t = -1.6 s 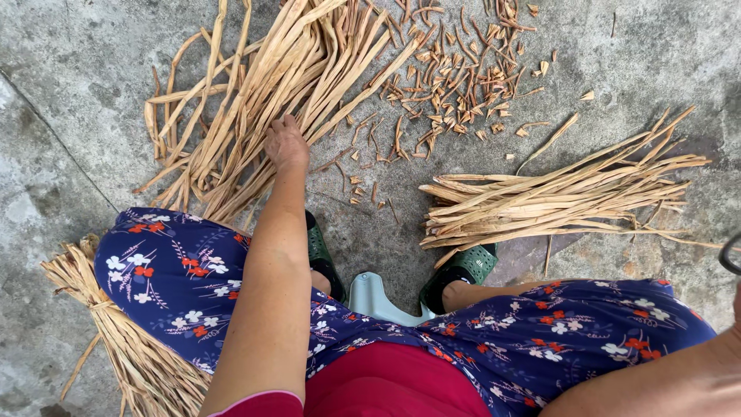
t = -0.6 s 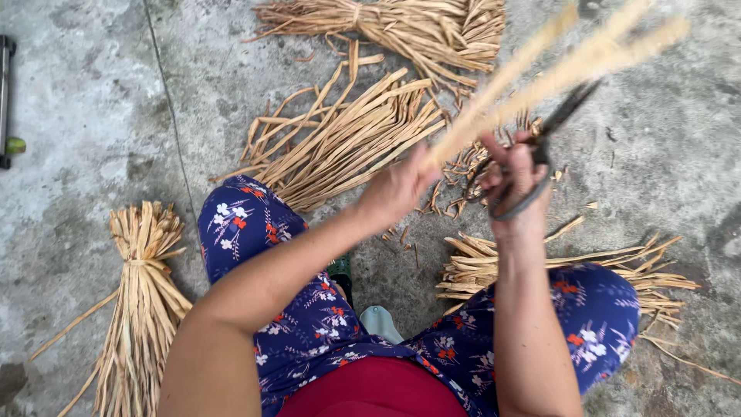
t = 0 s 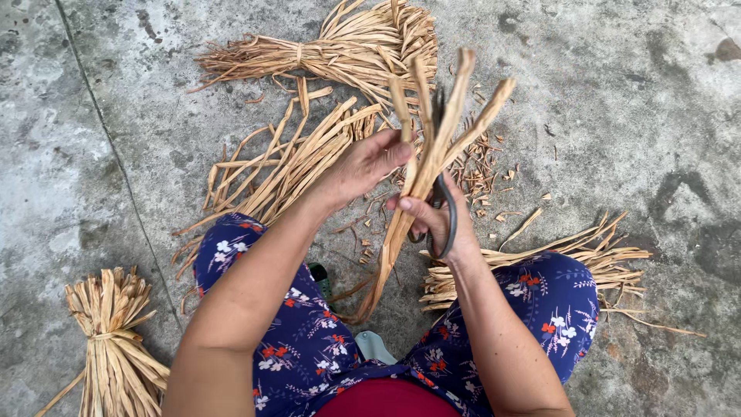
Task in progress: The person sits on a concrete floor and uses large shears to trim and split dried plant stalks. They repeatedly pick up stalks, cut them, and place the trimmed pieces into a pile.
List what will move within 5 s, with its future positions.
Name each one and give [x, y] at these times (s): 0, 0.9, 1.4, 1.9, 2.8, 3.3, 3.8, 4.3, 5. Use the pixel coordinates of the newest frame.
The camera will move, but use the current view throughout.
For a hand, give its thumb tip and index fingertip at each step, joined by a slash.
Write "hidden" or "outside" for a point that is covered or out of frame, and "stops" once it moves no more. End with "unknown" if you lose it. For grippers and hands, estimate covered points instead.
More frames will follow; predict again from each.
large dark metal shears: [440, 174] [455, 166] [532, 159] [519, 168] [446, 191] [479, 181] [507, 177] [505, 179] [455, 189]
small bunch of dried stalks: [417, 191] [388, 175] [418, 205] [413, 200] [404, 194] [415, 200] [432, 203] [420, 199] [403, 196]
left hand: [405, 153]/[411, 146] [407, 146]/[404, 139] [447, 210]/[450, 193] [436, 188]/[441, 183] [428, 173]/[428, 171] [438, 186]/[440, 185] [460, 215]/[456, 175] [448, 201]/[442, 195] [422, 171]/[425, 166]
right hand: [401, 198]/[412, 164] [428, 181]/[442, 167] [467, 182]/[503, 153] [458, 188]/[498, 151] [409, 213]/[448, 174] [444, 190]/[457, 180] [456, 189]/[480, 164] [456, 194]/[478, 169] [414, 219]/[457, 167]

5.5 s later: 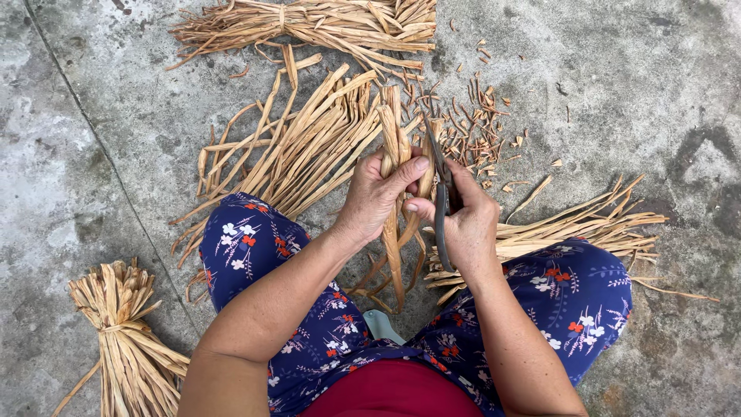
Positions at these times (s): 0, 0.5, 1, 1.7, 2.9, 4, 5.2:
large dark metal shears: [441, 183] [492, 185] [498, 166] [517, 160] [456, 167] [529, 175] [436, 188]
small bunch of dried stalks: [396, 191] [406, 194] [428, 188] [415, 189] [402, 190] [434, 203] [397, 205]
left hand: [420, 163]/[425, 159] [428, 172]/[430, 158] [442, 189]/[447, 144] [440, 190]/[442, 173] [422, 169]/[427, 165] [458, 214]/[456, 150] [411, 166]/[412, 162]
right hand: [404, 206]/[440, 157] [439, 186]/[464, 166] [448, 177]/[475, 155] [461, 167]/[489, 146] [426, 186]/[432, 182] [459, 189]/[492, 155] [394, 217]/[435, 165]

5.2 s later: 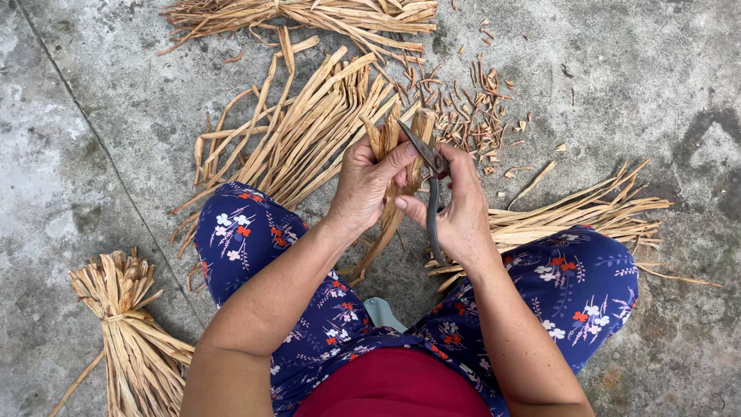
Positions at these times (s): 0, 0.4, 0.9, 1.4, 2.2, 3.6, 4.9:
large dark metal shears: [435, 174] [433, 175] [479, 146] [499, 137] [482, 170] [506, 116] [486, 129]
small bunch of dried stalks: [396, 191] [393, 191] [387, 185] [441, 161] [340, 128] [339, 136] [342, 135]
left hand: [410, 151]/[410, 147] [408, 148]/[409, 145] [403, 137]/[410, 129] [421, 150]/[422, 127] outside [357, 110]/[371, 135] [371, 118]/[382, 88]
right hand: [392, 204]/[435, 149] [398, 198]/[425, 158] [420, 180]/[451, 147] [446, 156]/[474, 127] [438, 197]/[449, 171] [491, 146]/[495, 103] [468, 160]/[475, 119]

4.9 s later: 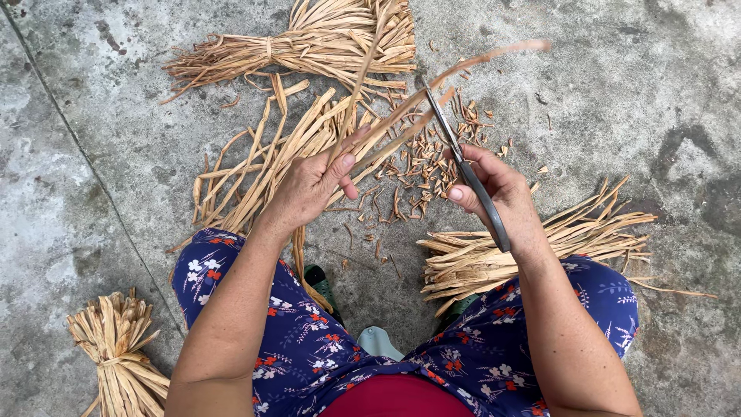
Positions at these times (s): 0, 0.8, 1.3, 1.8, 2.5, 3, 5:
large dark metal shears: [461, 162] [487, 156] [506, 142] [508, 136] [474, 191] [690, 248] hidden
small bunch of dried stalks: [330, 174] [324, 173] [329, 180] [347, 177] [457, 167] [589, 227] hidden
left hand: [355, 158]/[365, 130] [345, 157]/[357, 136] [353, 170]/[363, 148] [362, 174]/[372, 156] [448, 190]/[402, 116] [513, 256]/[518, 225] [326, 191]/[308, 181]
right hand: [446, 191]/[451, 153] [461, 174]/[475, 147] [476, 166]/[485, 139] [470, 155]/[481, 134] [438, 181]/[451, 153] [712, 209]/[700, 225] unknown

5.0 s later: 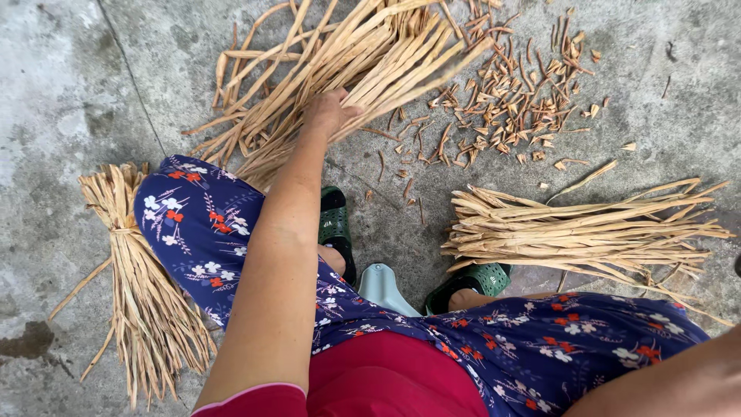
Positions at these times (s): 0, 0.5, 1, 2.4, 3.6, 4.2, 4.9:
large dark metal shears: hidden hidden [661, 152] [454, 110] [685, 83] [729, 112] [702, 140]
handful of dried stalks: [347, 104] [322, 77] [305, 67] [426, 118] [511, 114] [498, 173] [490, 176]
left hand: [370, 110]/[352, 91] [337, 84]/[332, 56] [355, 83]/[324, 48] [427, 142]/[422, 125] [538, 154]/[532, 101] [534, 171]/[556, 156] [533, 182]/[536, 165]

